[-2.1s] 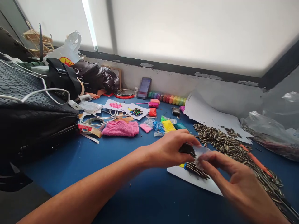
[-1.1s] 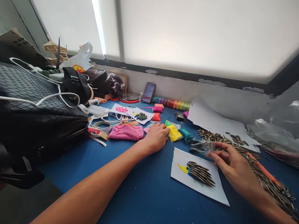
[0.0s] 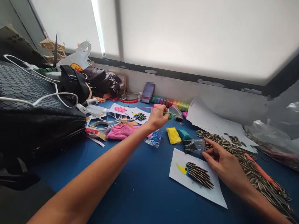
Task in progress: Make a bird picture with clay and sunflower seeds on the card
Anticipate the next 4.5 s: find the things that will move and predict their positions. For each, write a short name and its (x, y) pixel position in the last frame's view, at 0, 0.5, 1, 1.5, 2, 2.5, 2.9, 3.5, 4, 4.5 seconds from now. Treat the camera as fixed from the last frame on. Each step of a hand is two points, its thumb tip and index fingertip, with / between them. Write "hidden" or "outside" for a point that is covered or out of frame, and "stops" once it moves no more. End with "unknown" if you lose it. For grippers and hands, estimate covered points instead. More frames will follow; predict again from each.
clear bag of green clay: (172, 113) (193, 142) (200, 157) (201, 159) (202, 162) (198, 162) (200, 165) (200, 164) (197, 164) (197, 162)
left hand: (172, 115)/(169, 112) (197, 145)/(191, 145) (204, 155)/(199, 156) (214, 156)/(198, 158) (213, 163)/(198, 162) (209, 159)/(201, 162) (198, 171)/(201, 162) (213, 160)/(197, 161) (207, 163)/(197, 162) (200, 161)/(205, 164)
right hand: (201, 150)/(202, 138) (214, 141)/(204, 141) (216, 157)/(208, 158) (219, 161)/(208, 164) (211, 164)/(208, 171) (211, 162)/(205, 162) (209, 162)/(211, 176) (208, 164)/(204, 170) (205, 168)/(196, 164) (205, 168)/(196, 161)

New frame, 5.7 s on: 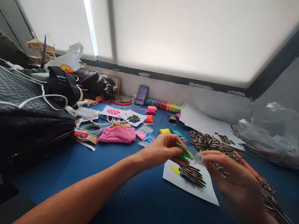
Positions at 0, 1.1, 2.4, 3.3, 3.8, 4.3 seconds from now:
clear bag of green clay: (189, 154) (187, 158) (187, 158) (188, 160) (187, 162) (185, 163)
left hand: (190, 152)/(187, 150) (193, 160)/(190, 159) (189, 166)/(189, 157) (190, 161)/(187, 154) (189, 161)/(184, 157) (191, 167)/(184, 160)
right hand: (205, 163)/(202, 162) (196, 162)/(189, 157) (192, 164)/(189, 164) (193, 167)/(191, 168) (191, 168)/(191, 171) (189, 170)/(183, 166)

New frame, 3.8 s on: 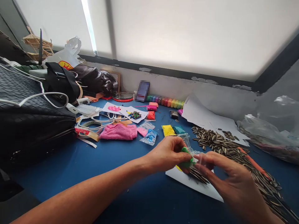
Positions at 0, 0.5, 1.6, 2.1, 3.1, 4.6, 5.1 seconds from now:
clear bag of green clay: (192, 159) (191, 160) (191, 144) (175, 144) (162, 140) stops
clear bag of blue clay: (149, 137) (149, 137) (149, 137) (148, 127) (146, 130) stops
small green clay ball: hidden hidden (214, 151) (206, 151) (202, 160) (206, 158) (201, 159)
left hand: (193, 158)/(188, 154) (196, 164)/(188, 156) (193, 144)/(191, 138) (172, 138)/(177, 137) (212, 165)/(205, 177) (207, 150)/(191, 163) (209, 163)/(203, 181)
right hand: (195, 165)/(196, 168) (194, 167)/(188, 163) (216, 153)/(213, 153) (210, 154)/(206, 153) (200, 164)/(201, 166) (207, 160)/(206, 161) (197, 164)/(198, 155)

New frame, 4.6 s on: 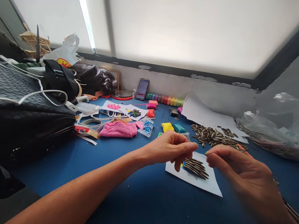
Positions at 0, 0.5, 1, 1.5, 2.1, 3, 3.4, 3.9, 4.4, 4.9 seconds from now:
clear bag of green clay: (161, 134) (161, 134) (161, 134) (161, 134) (161, 134) (161, 134) (161, 134) (176, 140) (184, 130) (198, 143)
small green clay ball: (206, 154) (200, 155) (199, 156) hidden hidden hidden (174, 159) stops
left hand: (207, 145)/(191, 159) (209, 158)/(203, 176) (197, 158)/(200, 166) (166, 162)/(170, 159) (167, 162)/(170, 159) (166, 162)/(173, 156) (167, 161)/(175, 156) (163, 141)/(170, 142) (180, 126)/(186, 128) (197, 153)/(197, 137)
right hand: (207, 156)/(205, 157) (197, 159)/(198, 151) (202, 161)/(198, 160) (185, 160)/(180, 163) (175, 156)/(173, 159) (184, 162)/(168, 159) (198, 156)/(185, 150) (217, 151)/(205, 147) (213, 151)/(207, 136) (209, 151)/(207, 161)

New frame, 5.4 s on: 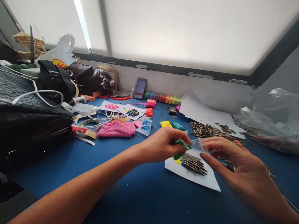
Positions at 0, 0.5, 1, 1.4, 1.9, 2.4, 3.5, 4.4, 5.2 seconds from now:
left hand: (187, 150)/(192, 149) (190, 145)/(186, 146) (184, 146)/(188, 148) (191, 141)/(191, 149) (192, 142)/(192, 151) (186, 144)/(195, 142) (193, 149)/(192, 153) (193, 155)/(194, 151) (202, 152)/(204, 157)
right hand: (203, 153)/(202, 151) (209, 146)/(204, 153) (206, 147)/(200, 150) (204, 150)/(202, 157) (203, 149)/(202, 151) (203, 152)/(202, 148) (198, 155)/(192, 151) (196, 156)/(194, 152) (199, 157)/(194, 151)

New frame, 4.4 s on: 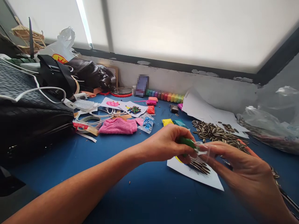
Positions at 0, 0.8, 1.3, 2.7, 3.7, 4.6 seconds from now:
left hand: (198, 153)/(199, 150) (207, 150)/(209, 156) (210, 146)/(201, 158) (200, 149)/(201, 155) (196, 142)/(199, 148) (197, 148)/(202, 146)
right hand: (201, 155)/(199, 150) (204, 155)/(198, 150) (202, 157)/(199, 154) (206, 155)/(204, 156) (206, 150)/(202, 148) (208, 153)/(206, 153)

